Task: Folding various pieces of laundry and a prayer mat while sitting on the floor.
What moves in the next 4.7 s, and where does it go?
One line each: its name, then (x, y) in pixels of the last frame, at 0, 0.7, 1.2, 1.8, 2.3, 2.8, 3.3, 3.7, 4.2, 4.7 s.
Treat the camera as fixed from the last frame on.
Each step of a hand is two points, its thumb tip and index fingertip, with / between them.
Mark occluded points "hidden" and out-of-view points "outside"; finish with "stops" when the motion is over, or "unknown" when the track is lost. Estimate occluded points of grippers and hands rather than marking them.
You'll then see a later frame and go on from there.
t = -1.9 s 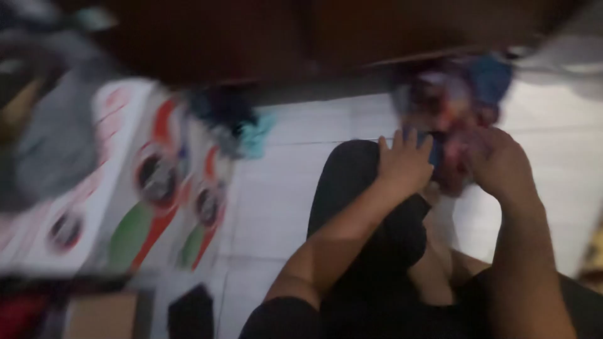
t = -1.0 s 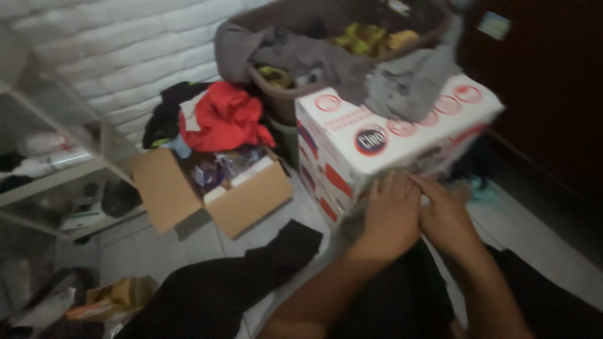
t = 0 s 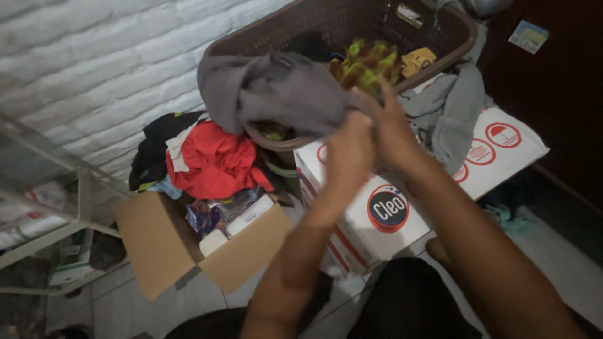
dark gray shirt: (287, 92) (323, 156) (421, 246) (408, 231) (364, 199) (369, 198) (400, 233) (390, 238) (385, 215) (404, 215)
yellow-green plaid cloth: (363, 64) (363, 64) (363, 64) (363, 64) (363, 64) (321, 75) (344, 114) (355, 152) (311, 109) (307, 96)
light gray garment: (450, 113) (450, 113) (450, 113) (450, 113) (434, 103) (429, 104) (453, 97) (451, 105) (443, 101) (453, 94)
small blue-gray cloth: hidden hidden (327, 112) (333, 109) (301, 119) (301, 117) hidden hidden hidden hidden
left hand: (358, 121)/(355, 124) (365, 151)/(374, 136) (338, 146)/(332, 118) (325, 109)/(319, 112) (297, 110)/(294, 111) (279, 77)/(281, 73) (423, 170)/(416, 172) (344, 128)/(331, 117) (289, 71)/(284, 65) (423, 81)/(421, 83)
right hand: (358, 138)/(365, 89) (388, 181)/(387, 143) (428, 203)/(422, 182) (404, 178)/(403, 159) (337, 149)/(336, 108) (352, 133)/(350, 108) (375, 137)/(377, 116) (383, 147)/(372, 149) (376, 151)/(385, 135) (390, 156)/(396, 144)

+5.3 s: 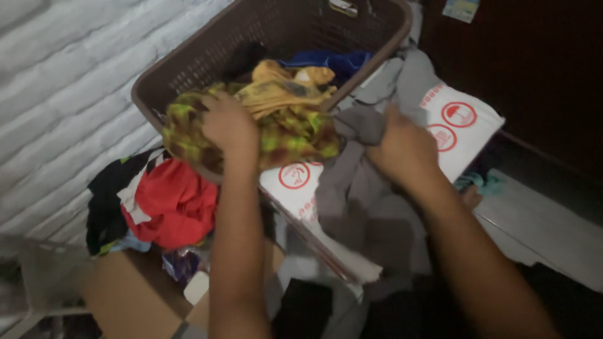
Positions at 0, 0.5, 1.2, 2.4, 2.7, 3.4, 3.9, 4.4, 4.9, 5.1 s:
dark gray shirt: (377, 217) (377, 260) (378, 293) outside outside outside outside outside outside outside
yellow-green plaid cloth: (254, 134) (229, 152) (229, 152) hidden hidden hidden hidden hidden hidden hidden
light gray garment: (400, 87) (385, 113) (400, 118) hidden hidden hidden hidden hidden hidden hidden
left hand: (229, 99)/(222, 97) (377, 148)/(349, 114) (383, 164)/(373, 135) unknown
right hand: (370, 147)/(388, 112) (374, 224)/(363, 205) (393, 285)/(385, 230) unknown

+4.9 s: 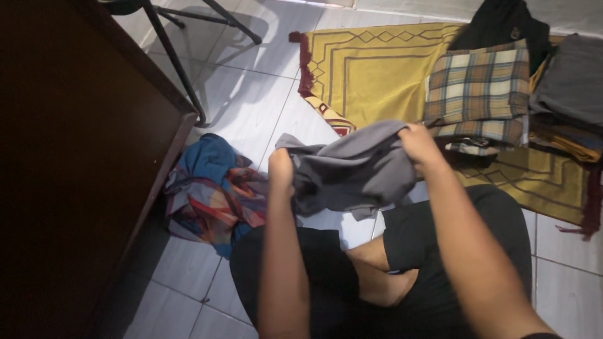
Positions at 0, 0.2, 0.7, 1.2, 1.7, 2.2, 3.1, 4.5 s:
dark gray shirt: (349, 171) (344, 171) (355, 184) (360, 176) (349, 181) (341, 180) (339, 177) (341, 183)
left hand: (283, 147)/(291, 151) (274, 152)/(283, 152) (281, 156)/(266, 157) (331, 173)/(333, 163) (271, 157)/(266, 133) (273, 158)/(271, 147) (281, 152)/(288, 157) (312, 170)/(309, 171)
right hand: (398, 128)/(391, 131) (437, 127)/(430, 109) (413, 142)/(417, 136) (344, 193)/(343, 191) (343, 200)/(339, 188) (373, 153)/(363, 145) (396, 139)/(396, 94) (338, 246)/(324, 241)

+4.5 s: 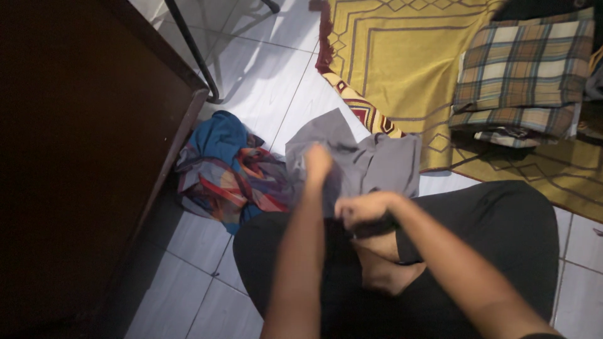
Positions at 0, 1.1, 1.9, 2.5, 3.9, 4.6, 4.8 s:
dark gray shirt: (356, 169) (337, 158) (361, 144) (369, 178) (356, 117) (355, 116) (349, 120)
left hand: (326, 154)/(323, 155) (236, 129)/(232, 128) (249, 135)/(243, 130) (279, 122)/(252, 105) (336, 153)/(334, 155) (243, 142)/(235, 135) (211, 151)/(200, 140)
right hand: (350, 234)/(335, 228) (430, 131)/(430, 115) (506, 106)/(489, 95) (458, 74)/(496, 49) (366, 166)/(371, 157) (465, 112)/(467, 100) (468, 113)/(463, 105)

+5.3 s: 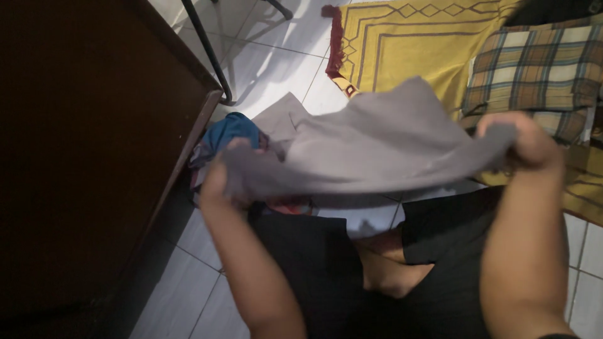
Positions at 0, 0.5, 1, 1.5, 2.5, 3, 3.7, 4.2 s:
dark gray shirt: (363, 146) (367, 149) (365, 138) (367, 140) (353, 149) (373, 155) (378, 157) (381, 159)
left hand: (232, 149)/(243, 144) (295, 155)/(286, 167) (266, 143)/(272, 154) (254, 141)/(242, 152) (265, 165)/(260, 163) (302, 148)/(290, 135) (281, 146)/(276, 141) (301, 147)/(288, 137)
right hand: (484, 137)/(474, 141) (434, 137)/(430, 134) (457, 116)/(449, 119) (478, 108)/(479, 114) (320, 164)/(319, 168) (312, 153)/(320, 148) (319, 143)/(324, 115) (322, 154)/(324, 144)

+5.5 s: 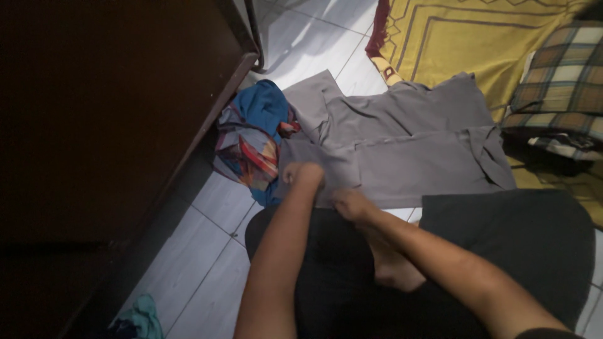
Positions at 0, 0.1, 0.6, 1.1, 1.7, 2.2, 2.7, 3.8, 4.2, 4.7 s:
dark gray shirt: (391, 146) (391, 143) (382, 149) (390, 160) (389, 140) (387, 143) (378, 174) (399, 169) (397, 165) (389, 169)
left hand: (318, 190)/(309, 194) (316, 173)/(310, 170) (323, 138)/(316, 139) (302, 119)/(294, 118) (276, 80)/(274, 77) (268, 89)/(269, 85) (279, 155)/(277, 159) (304, 149)/(296, 137) (289, 148)/(282, 137) (285, 149)/(278, 146)
right hand: (336, 205)/(331, 203) (336, 201)/(328, 195) (395, 126)/(396, 121) (470, 96)/(463, 80) (517, 60)/(513, 53) (514, 70)/(519, 69) (488, 141)/(482, 140) (338, 162)/(341, 146) (342, 160)/(334, 154) (446, 125)/(456, 111)

